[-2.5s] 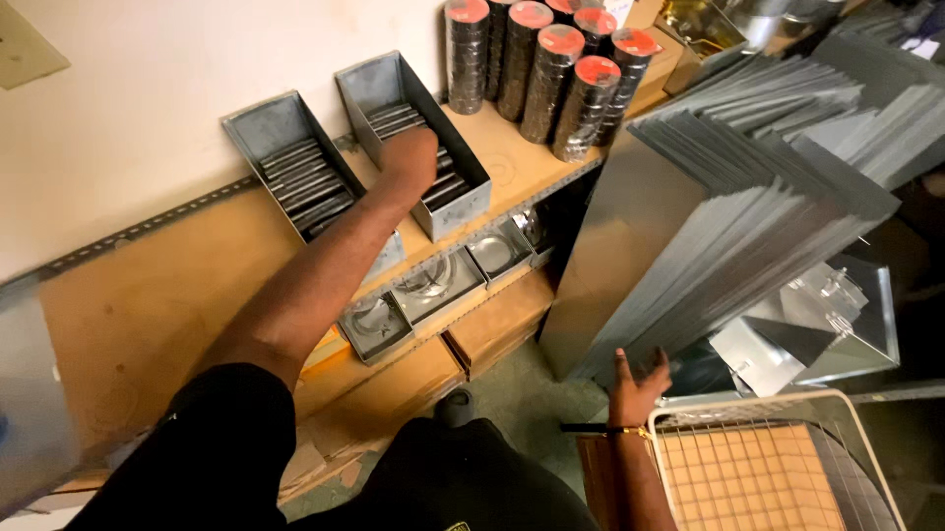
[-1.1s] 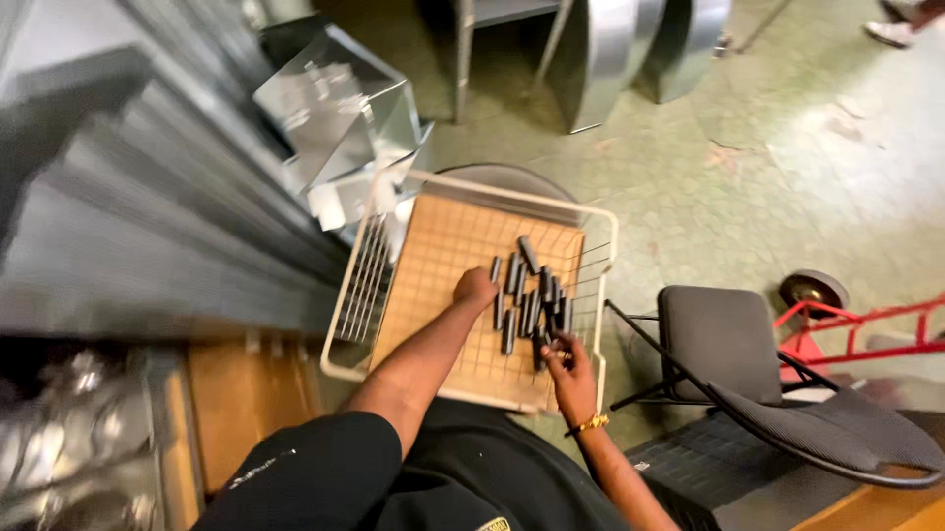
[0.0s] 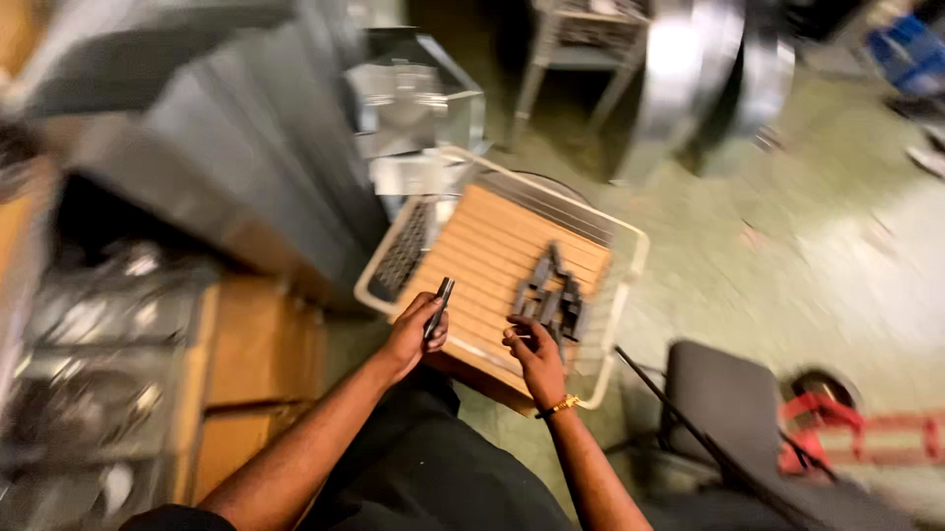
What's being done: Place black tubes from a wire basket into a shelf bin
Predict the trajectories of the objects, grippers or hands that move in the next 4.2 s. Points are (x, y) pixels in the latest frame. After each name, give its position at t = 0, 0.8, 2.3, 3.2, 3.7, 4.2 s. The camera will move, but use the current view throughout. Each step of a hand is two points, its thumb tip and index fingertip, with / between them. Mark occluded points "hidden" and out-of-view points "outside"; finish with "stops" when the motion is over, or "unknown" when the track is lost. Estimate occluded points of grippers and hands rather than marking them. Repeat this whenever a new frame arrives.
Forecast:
short black tube: (439, 307) outside hidden hidden hidden hidden
short black tube: hidden hidden hidden (521, 324) (532, 300) (405, 277)
left hand: (441, 300)/(445, 304) outside (462, 305)/(454, 296) (519, 334)/(537, 305) (526, 323)/(540, 280) (419, 306)/(388, 256)
right hand: (506, 331)/(509, 320) (298, 332)/(297, 316) (493, 287)/(496, 273) (571, 307)/(573, 297) (533, 310)/(538, 294) (407, 300)/(405, 283)

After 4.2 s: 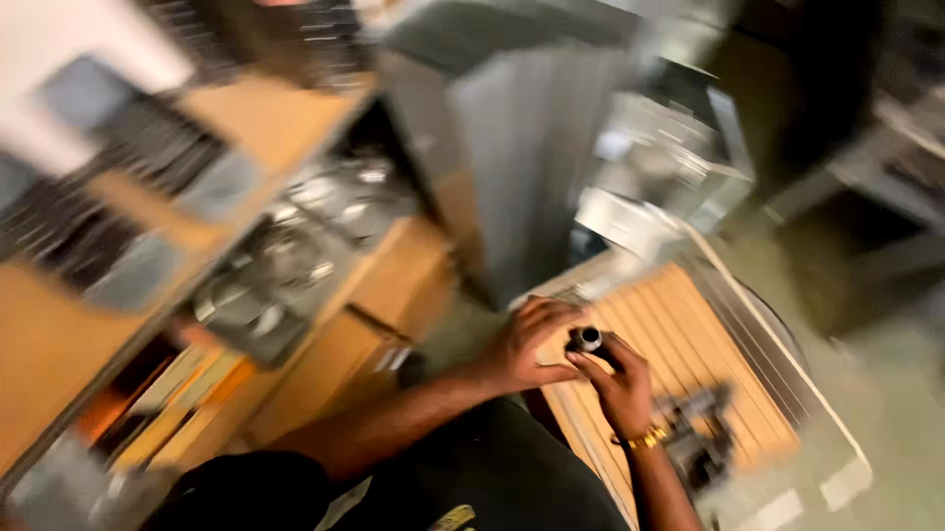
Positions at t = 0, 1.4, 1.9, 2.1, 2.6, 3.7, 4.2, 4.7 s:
short black tube: (585, 341) (120, 235) (137, 244) (144, 255) (121, 250) hidden hidden hidden
short black tube: hidden hidden hidden hidden hidden (658, 401) (616, 365) (159, 151)
left hand: (583, 381)/(586, 319) (133, 244)/(115, 236) (150, 258)/(128, 240) (147, 271)/(137, 252) (124, 255)/(117, 239) (653, 420)/(641, 403) (615, 367)/(610, 368) (197, 168)/(191, 165)
right hand: (569, 357)/(576, 339) (349, 258)/(344, 235) (381, 271)/(376, 249) (389, 280)/(386, 258) (413, 289)/(411, 266) (674, 485)/(687, 473) (669, 457)/(678, 439) (535, 345)/(537, 326)

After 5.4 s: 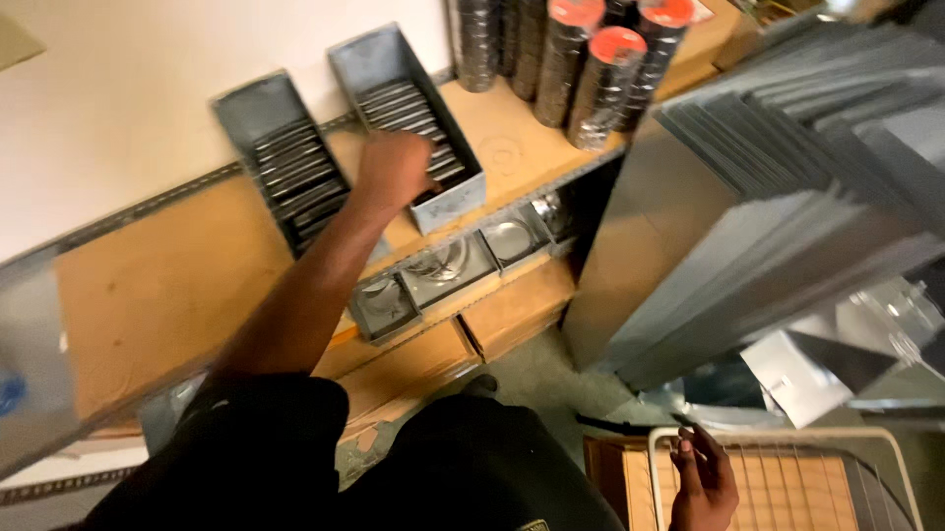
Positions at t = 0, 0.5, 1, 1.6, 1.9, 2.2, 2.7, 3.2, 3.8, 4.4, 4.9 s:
short black tube: outside outside outside outside (726, 525) (554, 334) (247, 117) hidden hidden hidden hidden
left hand: (436, 188)/(418, 165) (661, 433)/(644, 424) outside outside outside (554, 371)/(557, 347) (246, 145)/(231, 134) (245, 114)/(242, 105) outside/(701, 516) outside outside
right hand: (686, 445)/(696, 431) outside outside outside outside (654, 492)/(654, 467) (541, 376)/(543, 359) (557, 364)/(562, 346) outside/(677, 521) outside outside

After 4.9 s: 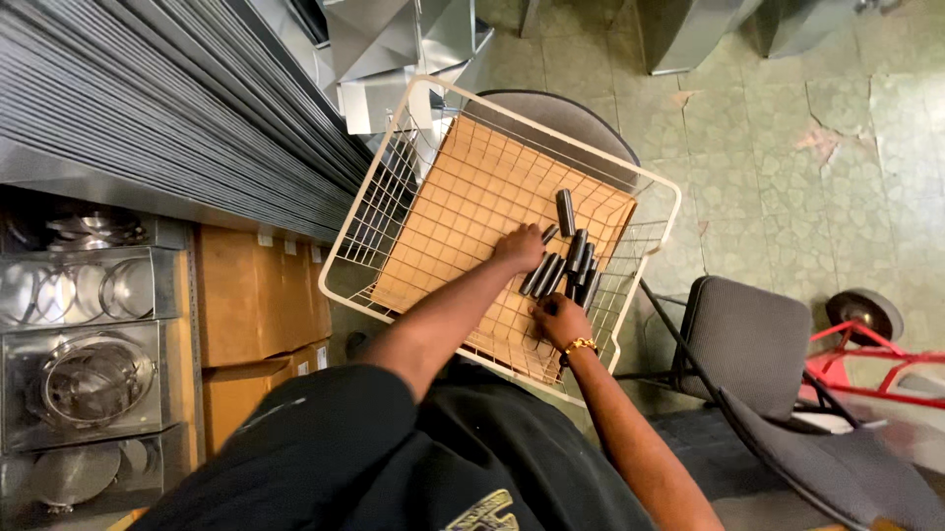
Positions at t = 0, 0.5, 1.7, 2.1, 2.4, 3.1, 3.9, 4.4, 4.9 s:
short black tube: (548, 235) (373, 293) hidden hidden hidden hidden hidden hidden hidden
short black tube: (565, 212) (565, 212) (565, 212) (565, 212) (489, 206) (474, 292) outside outside hidden
left hand: (545, 249)/(534, 237) (374, 296)/(373, 294) outside (468, 283)/(463, 270) (484, 269)/(491, 204) (446, 348)/(417, 274) outside outside (132, 370)/(143, 366)
right hand: (530, 309)/(539, 305) (437, 297)/(448, 282) (338, 320)/(350, 306) (455, 322)/(465, 311) (526, 332)/(531, 325) (440, 314)/(428, 302) (49, 517)/outside (121, 447)/(101, 432) (275, 387)/(263, 364)

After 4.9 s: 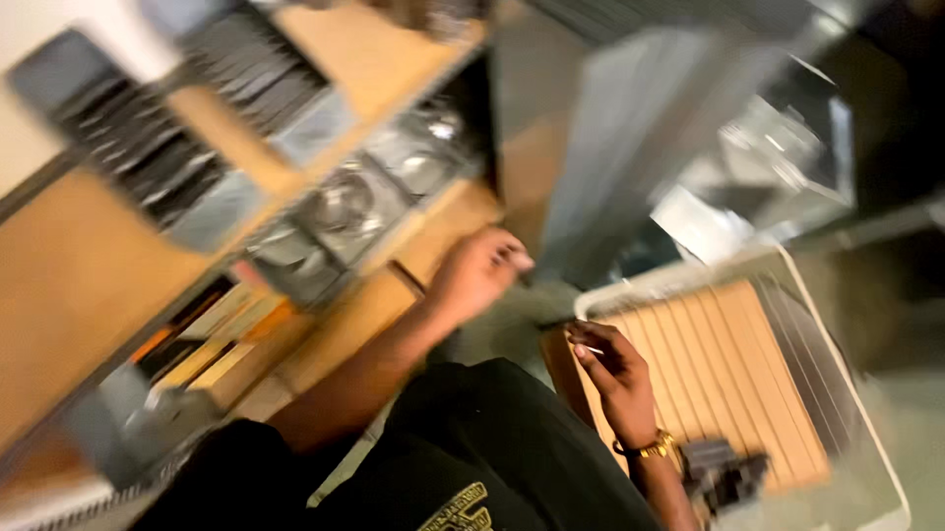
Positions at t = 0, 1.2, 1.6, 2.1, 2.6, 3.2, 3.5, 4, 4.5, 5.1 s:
short black tube: hidden (735, 443) (712, 350) (528, 237) (307, 72) hidden hidden hidden hidden hidden
short black tube: (719, 450) (719, 450) (719, 450) (719, 450) (719, 450) (719, 450) (719, 450) (723, 446) (741, 405) (316, 63)
left hand: (522, 258)/(520, 259) (714, 466)/(791, 428) (701, 392)/(767, 322) (535, 238)/(530, 212) (307, 86)/(297, 63) (649, 293)/(646, 285) (676, 438)/(709, 421) (693, 449)/(764, 442) (719, 446)/(771, 362) (334, 88)/(323, 72)
right hand: (577, 352)/(577, 328) (777, 511)/(770, 505) (712, 358)/(694, 349) (540, 271)/(539, 244) (548, 280)/(541, 267) (645, 357)/(644, 343) (722, 456)/(716, 447) outside (713, 418)/(708, 399) (558, 302)/(552, 277)

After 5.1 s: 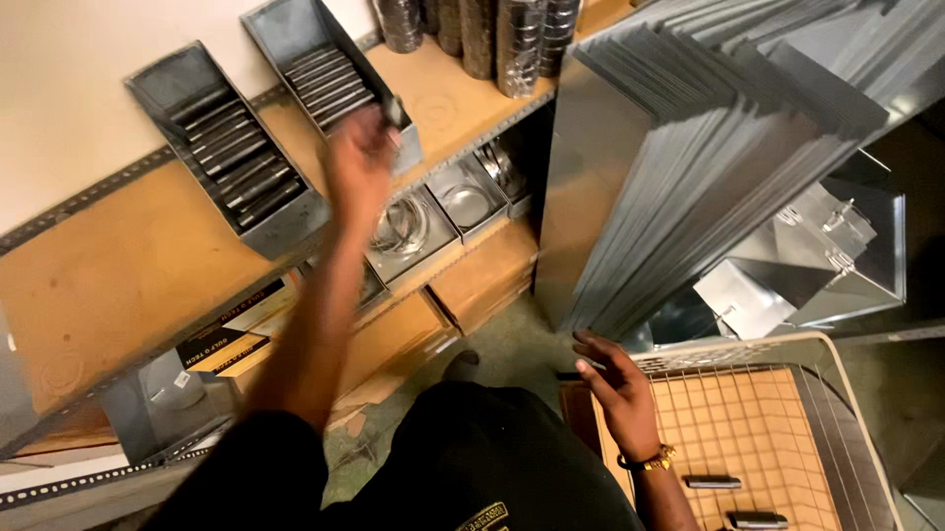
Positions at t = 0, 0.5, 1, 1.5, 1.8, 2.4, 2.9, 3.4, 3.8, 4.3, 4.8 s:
short black tube: hidden hidden hidden (683, 529) (706, 513) outside (576, 361) (366, 67) hidden hidden hidden
left hand: (404, 136)/(397, 122) (396, 124)/(389, 109) (682, 479)/(700, 464) (716, 503)/outside (693, 503)/(759, 527) outside (579, 367)/(584, 336) (367, 79)/(366, 73) (396, 106)/(367, 109) (367, 131)/(365, 119) (529, 275)/(539, 263)
right hand: (580, 368)/(579, 342) (631, 383)/(628, 366) (718, 519)/(712, 499) outside outside outside (571, 394)/(569, 382) (536, 334)/(532, 313) (588, 348)/(585, 332) (694, 440)/(687, 428) (702, 518)/outside

